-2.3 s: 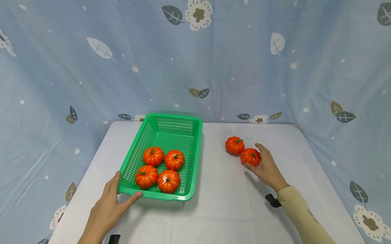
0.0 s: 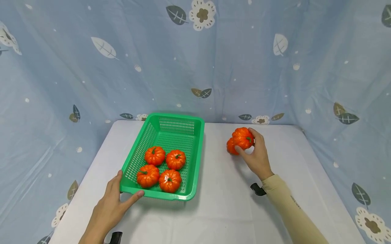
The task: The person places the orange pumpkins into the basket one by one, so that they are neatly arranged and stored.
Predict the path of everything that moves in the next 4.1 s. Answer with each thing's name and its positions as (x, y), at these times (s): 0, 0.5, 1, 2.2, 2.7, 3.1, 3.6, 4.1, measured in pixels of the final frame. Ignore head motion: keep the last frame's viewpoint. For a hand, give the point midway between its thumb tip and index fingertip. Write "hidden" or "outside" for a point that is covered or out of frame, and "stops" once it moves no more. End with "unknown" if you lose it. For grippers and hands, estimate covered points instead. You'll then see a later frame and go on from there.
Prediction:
small orange pumpkin: (243, 138) (225, 123) (202, 112) (164, 139) (162, 138) stops
right hand: (242, 138) (223, 123) (200, 111) (160, 139) (158, 137) (158, 139) (159, 136) (159, 135)

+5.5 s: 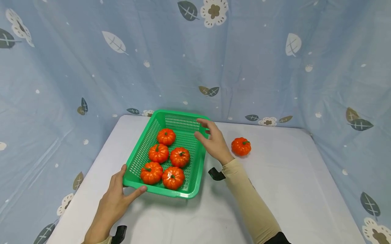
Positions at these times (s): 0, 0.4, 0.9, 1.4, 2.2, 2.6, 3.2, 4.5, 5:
small orange pumpkin: (241, 147) (241, 147) (241, 147) (241, 147) (239, 147) (240, 146) (240, 145) (199, 122) (189, 123)
right hand: (194, 126) (210, 128) (231, 132) (240, 141) (239, 146) (239, 146) (238, 146) (197, 121) (185, 121)

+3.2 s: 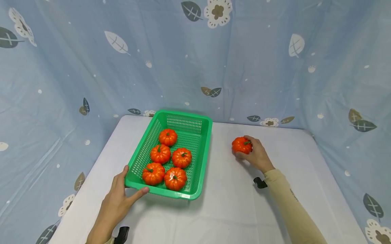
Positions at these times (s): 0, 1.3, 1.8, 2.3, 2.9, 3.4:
small orange pumpkin: (242, 146) (202, 123) (191, 124) (189, 125) (186, 135) (185, 139)
right hand: (240, 146) (200, 121) (187, 122) (186, 124) (182, 133) (180, 136)

